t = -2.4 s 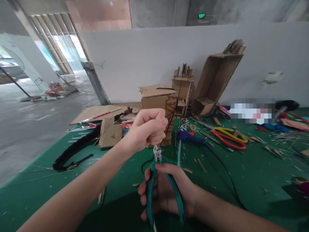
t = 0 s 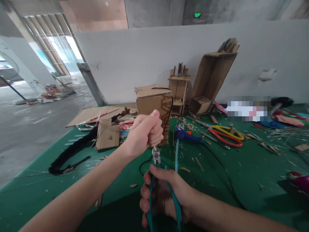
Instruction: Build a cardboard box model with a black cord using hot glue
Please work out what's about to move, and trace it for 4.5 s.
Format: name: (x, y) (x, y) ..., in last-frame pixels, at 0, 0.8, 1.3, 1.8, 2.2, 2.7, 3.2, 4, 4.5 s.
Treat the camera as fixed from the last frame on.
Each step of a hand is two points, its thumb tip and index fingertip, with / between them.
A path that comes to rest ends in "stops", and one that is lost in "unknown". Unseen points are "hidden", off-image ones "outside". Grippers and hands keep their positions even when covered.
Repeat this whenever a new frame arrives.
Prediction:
teal-handled cutting pliers: (158, 173) (160, 170) (160, 168) (162, 172) (162, 171) (162, 167) (163, 170) (164, 161) (207, 147)
short wooden stick: (155, 148) (159, 142) (159, 141) (161, 144) (161, 142) (163, 138) (163, 138) (166, 146) (168, 154)
left hand: (161, 109)/(146, 133) (162, 111)/(160, 129) (158, 109)/(164, 127) (161, 112)/(167, 132) (163, 116)/(162, 120) (166, 118)/(164, 126) (165, 116)/(164, 125) (142, 96)/(153, 107) (153, 114)/(159, 118)
right hand: (153, 164)/(147, 181) (155, 160)/(150, 174) (158, 159)/(148, 171) (156, 161)/(151, 176) (157, 159)/(152, 174) (160, 154)/(150, 167) (160, 154)/(153, 172) (159, 160)/(153, 164) (203, 148)/(204, 139)

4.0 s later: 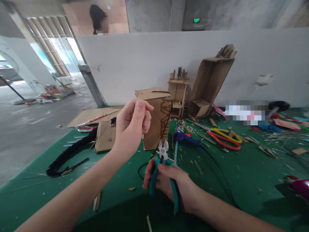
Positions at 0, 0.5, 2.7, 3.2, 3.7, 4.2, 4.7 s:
teal-handled cutting pliers: (163, 164) (207, 150) (220, 151) stops
short wooden stick: (165, 150) (167, 157) hidden (187, 145) (177, 174) (190, 162) (175, 168)
round cardboard pulley wheel: hidden hidden hidden hidden (122, 107) (146, 148) (163, 158)
left hand: (142, 100)/(153, 111) (153, 118)/(159, 122) unknown
right hand: (158, 163)/(152, 167) (202, 151)/(202, 142) (165, 165)/(161, 164) (184, 152)/(177, 142) (177, 171)/(171, 178) (182, 160)/(171, 154) (173, 167)/(165, 162)

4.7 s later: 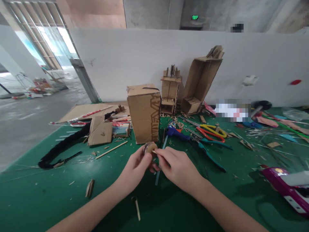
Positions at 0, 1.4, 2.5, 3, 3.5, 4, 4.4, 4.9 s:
short wooden stick: (155, 152) (155, 150) (152, 146) (152, 145) (152, 149) (151, 152) (150, 152) (147, 148)
left hand: (152, 150)/(156, 147) (149, 153)/(152, 140) (148, 154)/(149, 138) (149, 153)/(151, 139) (145, 150)/(148, 148) (148, 152)/(152, 156) (148, 154)/(151, 153) (142, 144)/(143, 140)
right hand: (160, 157)/(153, 152) (157, 150)/(156, 159) (157, 149)/(159, 161) (160, 150)/(158, 156) (160, 149)/(157, 152) (159, 151)/(156, 152) (158, 151)/(155, 152) (182, 137)/(181, 131)

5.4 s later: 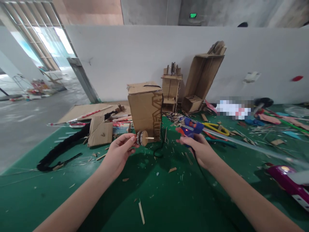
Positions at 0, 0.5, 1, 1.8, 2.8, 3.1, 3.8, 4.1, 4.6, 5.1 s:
short wooden stick: (147, 138) (145, 133) (146, 134) (146, 134) (145, 135) (144, 135) (144, 135) (144, 135) (145, 134) (136, 141)
round cardboard pulley wheel: (142, 138) (140, 134) (142, 136) (141, 137) (139, 137) (139, 137) (139, 137) (139, 137) (140, 137) (138, 143)
blue hot glue gun: (191, 128) (210, 137) (174, 157) (173, 162) (172, 164) (172, 164) (171, 164) (171, 165) (171, 165) (183, 162)
left hand: (137, 138)/(136, 138) (135, 137)/(132, 136) (136, 139)/(133, 137) (137, 141)/(137, 138) (138, 140)/(138, 142) (139, 141)/(138, 144) (138, 141)/(137, 145) (138, 141)/(137, 144) (138, 141)/(137, 142) (135, 137)/(136, 138)
right hand: (180, 138)/(180, 134) (185, 141)/(183, 139) (166, 162)/(171, 165) (169, 166)/(172, 168) (168, 166)/(172, 169) (168, 166)/(172, 168) (168, 165)/(170, 167) (167, 167)/(170, 168) (167, 166)/(169, 169) (170, 163)/(175, 163)

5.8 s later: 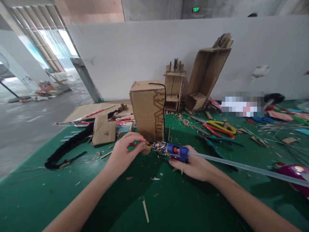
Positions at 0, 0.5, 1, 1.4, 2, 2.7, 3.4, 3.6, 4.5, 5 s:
blue hot glue gun: (174, 151) (170, 153) (170, 153) (170, 154) (169, 154) (169, 155) (169, 155) (168, 155) (189, 142) (193, 125)
cardboard box with brown print: (148, 111) (148, 111) (148, 111) (148, 111) (148, 111) (148, 111) (148, 111) (148, 111) (154, 110) (157, 111)
thin black cord: (164, 117) (164, 117) (164, 117) (164, 117) (164, 117) (164, 117) (164, 117) (164, 117) (169, 116) (175, 109)
right hand: (171, 161)/(176, 165) (169, 163)/(176, 166) (169, 163)/(177, 168) (169, 163)/(176, 168) (168, 164)/(176, 168) (168, 164)/(176, 168) (167, 164)/(175, 168) (167, 163)/(175, 168) (194, 146)/(189, 140) (198, 131)/(199, 127)

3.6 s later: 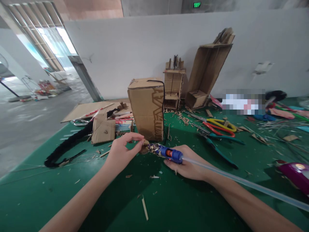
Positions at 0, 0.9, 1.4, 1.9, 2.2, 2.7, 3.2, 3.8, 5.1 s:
round cardboard pulley wheel: (144, 147) (144, 146) (143, 146) (143, 147) (141, 144) (143, 145) (142, 144) (142, 145) (141, 141)
blue hot glue gun: (167, 153) (188, 139) (193, 123) (183, 127) (185, 126) (190, 121) stops
cardboard box with brown print: (147, 110) (153, 108) (156, 109) (156, 108) (156, 108) (156, 108) (157, 109) (152, 104) (152, 104)
thin black cord: (163, 115) (169, 114) (174, 107) (174, 109) (174, 109) (176, 106) (189, 81) (170, 117) (169, 111)
left hand: (143, 141)/(143, 139) (140, 140)/(141, 141) (139, 140)/(140, 141) (140, 140)/(141, 140) (137, 139)/(138, 138) stops
right hand: (166, 161)/(174, 166) (194, 144)/(189, 138) (198, 129)/(199, 125) (186, 131)/(186, 122) (187, 127)/(190, 116) (179, 110)/(178, 110) (211, 83)/(206, 82) (176, 139)/(171, 141) (164, 137)/(160, 138)

